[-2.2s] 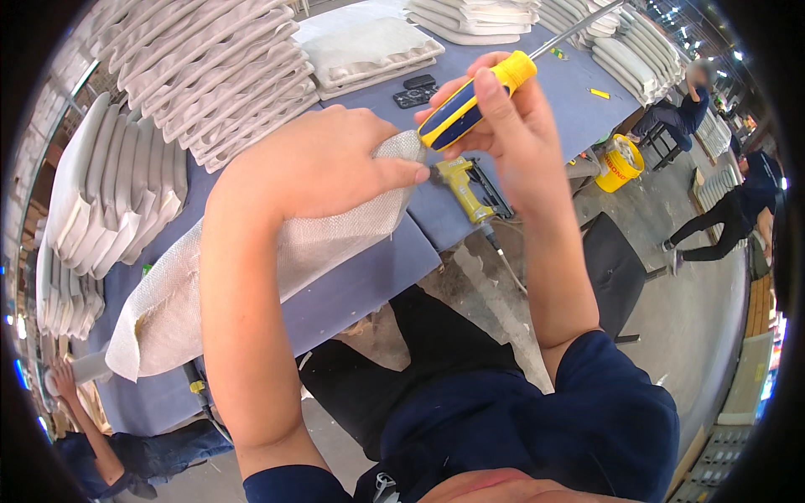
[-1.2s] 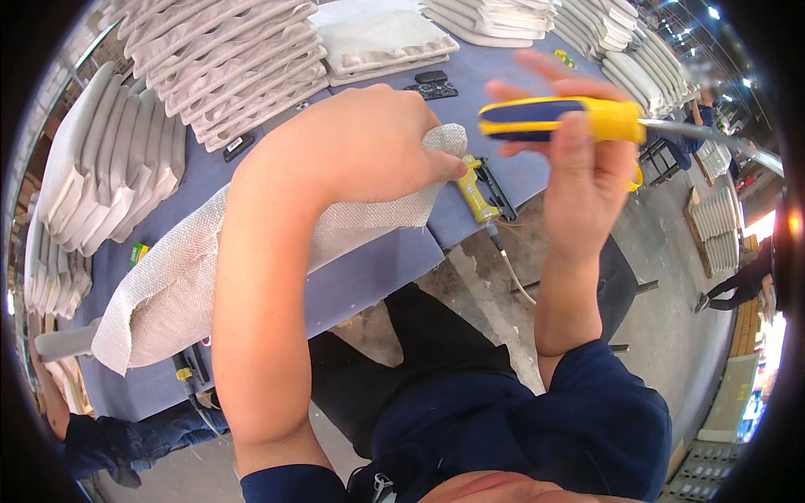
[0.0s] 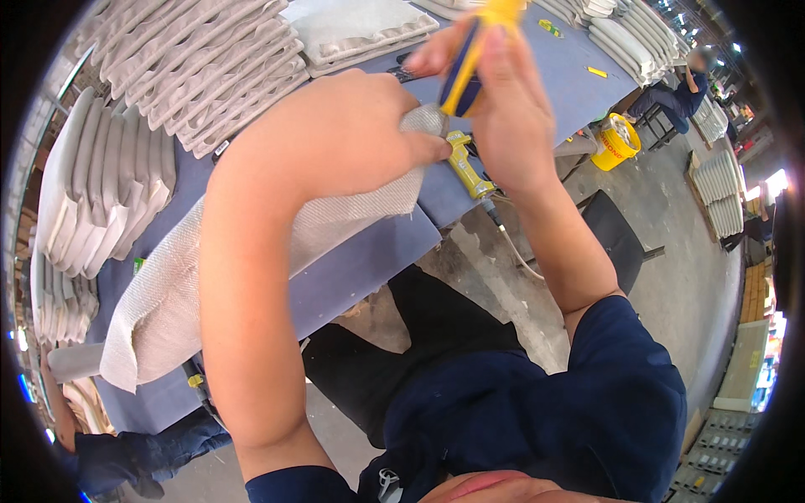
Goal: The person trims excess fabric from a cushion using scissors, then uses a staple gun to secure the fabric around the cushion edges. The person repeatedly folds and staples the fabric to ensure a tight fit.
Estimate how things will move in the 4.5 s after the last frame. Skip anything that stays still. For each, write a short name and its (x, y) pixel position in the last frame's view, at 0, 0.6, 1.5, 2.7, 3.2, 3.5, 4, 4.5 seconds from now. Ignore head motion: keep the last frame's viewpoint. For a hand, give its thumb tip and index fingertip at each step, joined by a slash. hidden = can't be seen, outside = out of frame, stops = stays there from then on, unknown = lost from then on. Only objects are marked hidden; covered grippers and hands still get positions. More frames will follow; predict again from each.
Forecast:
beige fabric-covered cushion: (306, 231) (291, 234) (296, 232) (193, 277) (196, 283) (196, 286) (194, 284) (198, 292)
yellow and blue screwdriver: (484, 38) (525, 63) outside outside (410, 63) (432, 46) outside (466, 47)
left hand: (435, 149)/(385, 129) (422, 145)/(379, 119) (422, 145)/(376, 132) (429, 148)/(389, 131) (427, 156)/(388, 134) (430, 156)/(388, 134) (427, 152)/(388, 133) (442, 172)/(387, 152)
right hand: (505, 27)/(468, 13) (525, 56)/(507, 49) outside outside outside outside outside outside

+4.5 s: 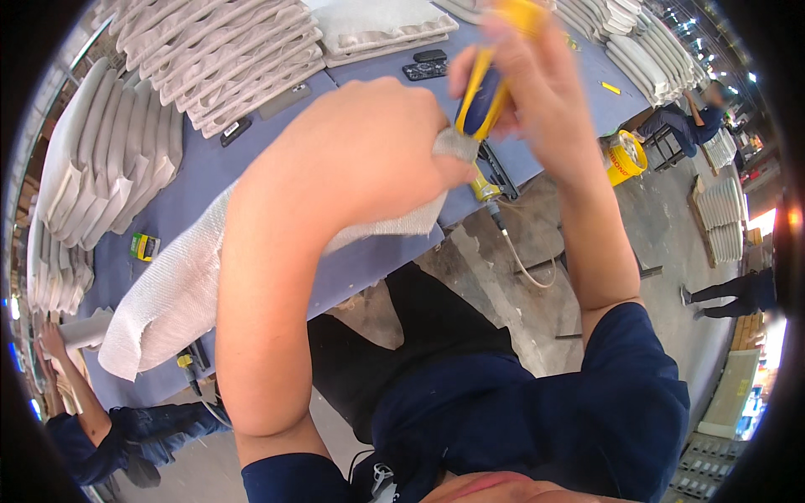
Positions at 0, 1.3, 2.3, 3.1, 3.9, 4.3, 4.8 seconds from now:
beige fabric-covered cushion: (204, 264) (313, 229) (214, 242) (214, 231) (326, 203) (342, 158) (313, 176)
yellow and blue screwdriver: (501, 50) (588, 47) (611, 121) (626, 137) (429, 187) (433, 175) (438, 171)
left hand: (463, 169)/(410, 144) (460, 154)/(390, 123) (458, 151)/(415, 118) (444, 140)/(402, 115) (430, 109)/(384, 87) (422, 69)/(352, 63) (394, 48)/(337, 51)
right hand: (567, 0)/(530, 3) (636, 35)/(613, 24) (606, 104)/(590, 77) (595, 131)/(583, 90) (430, 192)/(437, 185) (432, 181)/(439, 180) (434, 179)/(443, 174)

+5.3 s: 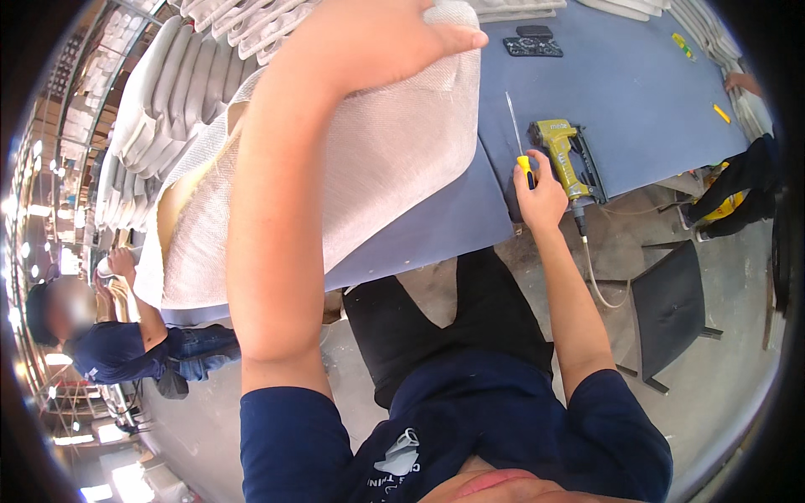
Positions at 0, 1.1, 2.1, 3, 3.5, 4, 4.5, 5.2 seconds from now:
beige fabric-covered cushion: (352, 170) (262, 204) (364, 152) (395, 141) (352, 166) (341, 188) (338, 183) (341, 174)
left hand: (477, 37)/(408, 32) (498, 62)/(436, 40) (451, 31)/(394, 45) (460, 42)/(409, 43) (484, 75)/(405, 37) (496, 78)/(413, 37) (491, 69)/(397, 47) (491, 74)/(423, 38)
right hand: (518, 168)/(530, 157) (543, 173)/(553, 154) (434, 44)/(424, 103) (422, 60)/(425, 106) (474, 87)/(484, 147) (484, 92)/(493, 140) (472, 91)/(480, 147) (505, 175)/(510, 153)

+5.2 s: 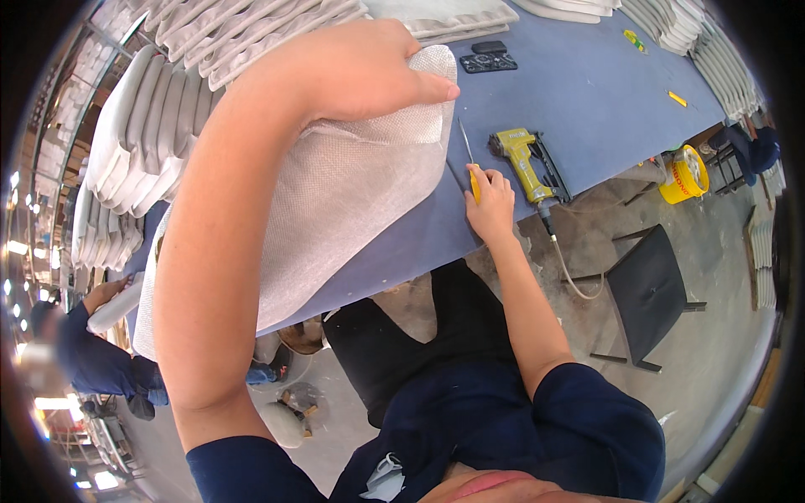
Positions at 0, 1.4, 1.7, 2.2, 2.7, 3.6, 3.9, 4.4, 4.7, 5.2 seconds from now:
beige fabric-covered cushion: (321, 195) (324, 226) (329, 224) (347, 242) (341, 241) (285, 209) (304, 190) (327, 205) (317, 206) (319, 203)
yellow and blue screwdriver: (473, 174) (606, 26) (636, 86) (614, 170) (623, 119) (487, 150) (478, 162) stops
yellow-green pneumatic staple gun: (527, 163) (527, 163) (527, 163) (527, 163) (527, 163) (527, 163) (522, 157) (532, 149) (535, 158) (511, 145)
left hand: (453, 93)/(390, 64) (468, 134)/(412, 104) (462, 127)/(409, 103) (471, 141)/(417, 116) (465, 134)/(409, 111) (395, 77)/(341, 45) (414, 72)/(363, 43) (438, 79)/(386, 56) (426, 84)/(379, 61) (419, 87)/(379, 70)
right hand: (472, 189)/(474, 167) (587, 17)/outside (601, 76)/(627, 45) (544, 145)/(615, 129) (577, 94)/(630, 62) (479, 165)/(487, 136) (516, 181)/(517, 152) (526, 162)/(531, 142) (533, 152)/(514, 139) (478, 163)/(482, 143)

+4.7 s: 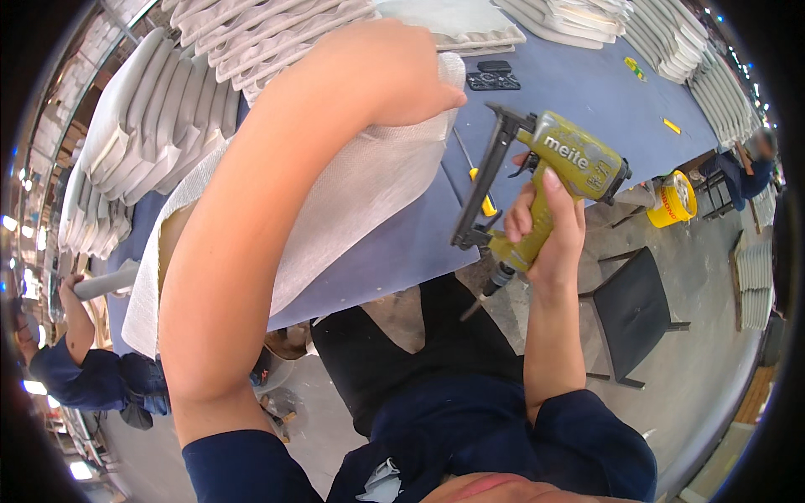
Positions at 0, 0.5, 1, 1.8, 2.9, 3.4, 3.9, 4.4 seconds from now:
beige fabric-covered cushion: (327, 207) (330, 204) (339, 209) (264, 194) (359, 229) (225, 215) (267, 202) (314, 203)
yellow-green pneumatic staple gun: (543, 176) (542, 161) (537, 167) (557, 197) (531, 177) (512, 172) (515, 196) (515, 196)
left hand: (448, 96)/(402, 70) (441, 99)/(401, 77) (435, 100)/(406, 82) (441, 122)/(424, 100) (484, 131)/(435, 76) (485, 129)/(432, 99) (460, 84)/(456, 73) (242, 381)/(229, 386)
right hand: (542, 170)/(523, 157) (492, 177)/(496, 158) (484, 192)/(489, 174) (493, 199)/(497, 182) (527, 192)/(532, 166) (514, 188)/(518, 161) (452, 179)/(480, 128) (446, 177)/(468, 134)

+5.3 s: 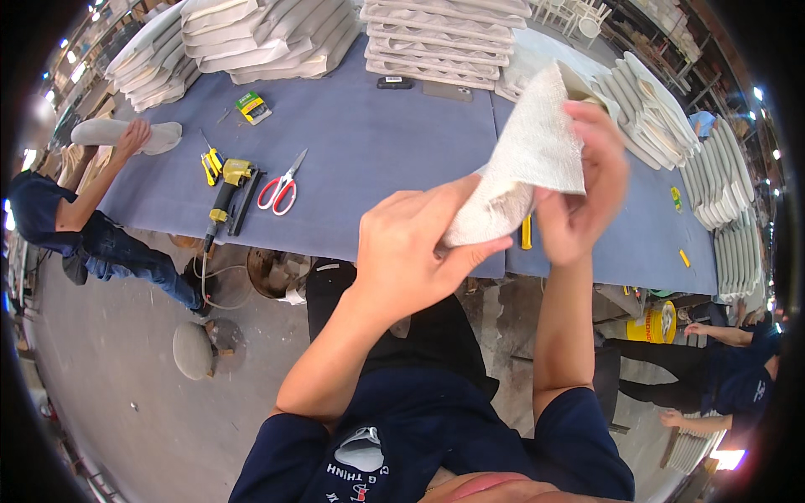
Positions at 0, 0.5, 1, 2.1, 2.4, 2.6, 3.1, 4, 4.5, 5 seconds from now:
beige fabric-covered cushion: (528, 163) (458, 219) (486, 184) (497, 170) (498, 159) (484, 156) (486, 141) (442, 171) (447, 165) (447, 159)
left hand: (490, 243)/(463, 193) (448, 267)/(422, 202) (384, 193)/(380, 173) (320, 225)/(323, 213) (365, 169)/(354, 181) (381, 168)/(374, 152) (389, 161)/(382, 151) (384, 150)/(377, 138) (374, 156)/(374, 145) (362, 180)/(365, 160)
right hand: (550, 165)/(568, 117) (431, 191)/(417, 165) (450, 150)/(449, 133) (415, 91)/(414, 73) (421, 102)/(424, 85) (432, 122)/(433, 97) (416, 169)/(423, 104) (425, 126)/(422, 108) (408, 142)/(424, 116) (430, 145)/(425, 128)

